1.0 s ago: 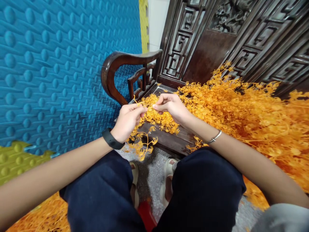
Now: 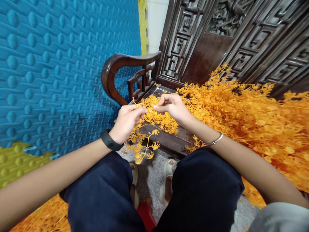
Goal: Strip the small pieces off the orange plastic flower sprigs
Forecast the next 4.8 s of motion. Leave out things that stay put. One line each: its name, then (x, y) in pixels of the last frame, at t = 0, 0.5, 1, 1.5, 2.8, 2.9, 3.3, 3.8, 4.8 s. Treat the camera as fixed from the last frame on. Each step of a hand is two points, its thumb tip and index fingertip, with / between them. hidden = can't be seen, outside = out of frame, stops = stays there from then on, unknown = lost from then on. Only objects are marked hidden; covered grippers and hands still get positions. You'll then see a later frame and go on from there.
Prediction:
orange plastic flower sprig: (142, 135) (140, 134) (120, 131) (134, 138) (137, 133) (137, 135) (140, 135) (142, 134) (145, 128)
left hand: (147, 110)/(141, 118) (147, 110)/(142, 117) (118, 108)/(114, 117) (142, 119)/(139, 125) (153, 119)/(148, 121) (154, 120)/(151, 124) (155, 120)/(150, 125) (158, 121)/(154, 124) (154, 107)/(149, 111)
right hand: (153, 108)/(162, 107) (152, 108)/(161, 107) (180, 102)/(184, 102) (168, 103)/(168, 98) (151, 116)/(152, 117) (152, 115)/(153, 117) (150, 122)/(155, 119) (155, 117)/(160, 118) (155, 102)/(157, 103)

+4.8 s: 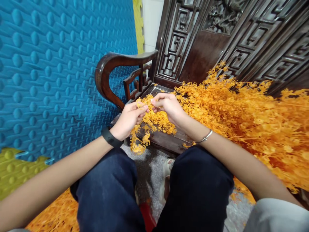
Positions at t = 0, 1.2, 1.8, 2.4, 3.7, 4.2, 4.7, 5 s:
orange plastic flower sprig: (141, 130) (134, 167) (147, 141) (146, 132) (152, 127) (157, 128) (163, 132) (163, 130)
left hand: (150, 108)/(145, 112) (152, 142)/(147, 147) (154, 125)/(153, 116) (157, 118)/(148, 105) (158, 118)/(156, 124) (166, 122)/(162, 128) (167, 119)/(166, 125) (166, 111)/(166, 118)
right hand: (151, 103)/(154, 104) (169, 103)/(170, 98) (155, 133)/(154, 128) (151, 128)/(153, 123) (163, 116)/(164, 112) (164, 114)/(167, 106) (164, 112)/(167, 105) (165, 106)/(172, 99)

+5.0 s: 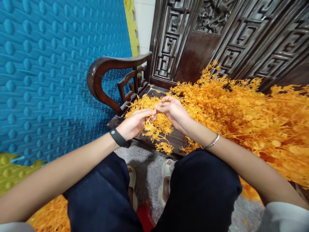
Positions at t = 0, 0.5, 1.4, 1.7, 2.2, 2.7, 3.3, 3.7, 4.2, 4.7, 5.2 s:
orange plastic flower sprig: (155, 130) (146, 132) (134, 118) (132, 119) (133, 125) (133, 125) (134, 126) (136, 125) (137, 126) (141, 126) (145, 123)
left hand: (157, 112)/(157, 118) (151, 124)/(151, 130) (143, 105)/(143, 110) (138, 102)/(138, 107) (145, 110)/(142, 110) (147, 112)/(143, 111) (147, 113)/(144, 112) (148, 113)/(145, 114) (148, 114)/(146, 117) (147, 108)/(146, 114) (143, 100)/(144, 106)
right hand: (157, 107)/(163, 99) (173, 100)/(175, 97) (149, 100)/(146, 103) (143, 121)/(146, 109) (146, 113)/(143, 113) (147, 110)/(147, 113) (149, 109)/(148, 114) (150, 109)/(151, 114) (150, 109)/(151, 114) (150, 106)/(150, 110) (147, 96)/(147, 99)

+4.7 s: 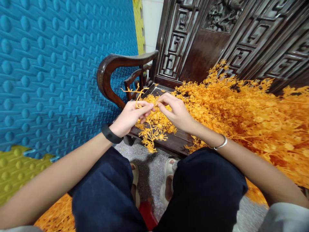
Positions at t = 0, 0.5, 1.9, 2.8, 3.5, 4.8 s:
orange plastic flower sprig: (149, 124) (153, 121) (141, 124) (143, 123) (153, 124) (138, 122)
left hand: (156, 106)/(155, 113) (152, 98)/(153, 104) (142, 105)/(143, 112) (152, 111)/(146, 111) (155, 106)/(153, 113) (146, 107)/(144, 111)
right hand: (159, 104)/(158, 108) (156, 95)/(155, 97) (170, 98)/(167, 96) (150, 110)/(150, 109) (158, 102)/(159, 105) (171, 99)/(175, 92)

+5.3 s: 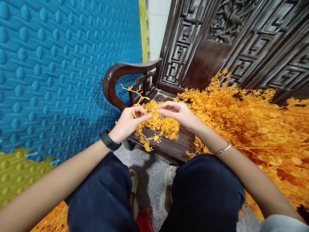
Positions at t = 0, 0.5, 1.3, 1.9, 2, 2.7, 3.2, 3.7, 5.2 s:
orange plastic flower sprig: (141, 127) (146, 130) (145, 132) (134, 130) (135, 129) (132, 127) (131, 128) (132, 128) (140, 124)
left hand: (154, 116)/(148, 119) (160, 119)/(156, 121) (155, 117)/(152, 123) (145, 112)/(142, 115) (147, 113)/(142, 115) (146, 110)/(138, 118) (142, 108)/(140, 116) (143, 110)/(141, 117) (150, 109)/(150, 113)
right hand: (160, 111)/(158, 112) (157, 114)/(161, 114) (174, 101)/(180, 106) (172, 105)/(174, 97) (165, 107)/(167, 96) (145, 106)/(147, 106) (175, 96)/(175, 93) (173, 102)/(173, 100) (150, 105)/(152, 111)

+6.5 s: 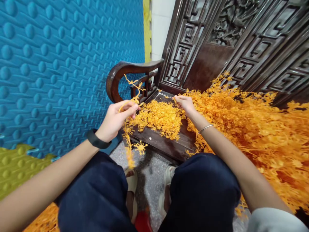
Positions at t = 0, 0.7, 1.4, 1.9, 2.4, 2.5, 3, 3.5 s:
orange plastic flower sprig: (129, 126) (138, 128) (139, 128) (137, 129) (140, 130) (139, 130) (135, 135) (130, 137)
left hand: (140, 108)/(139, 112) (153, 115)/(151, 119) (154, 113)/(149, 123) (154, 114)/(152, 115) (149, 108)/(147, 112) (148, 107)/(146, 111) (150, 115)/(148, 124) (142, 111)/(141, 122)
right hand: (176, 97)/(174, 100) (168, 107)/(167, 103) (159, 109)/(161, 108) (156, 117)/(156, 115) (149, 117)/(153, 122) (152, 113)/(155, 118) (161, 105)/(164, 111) (178, 94)/(177, 97)

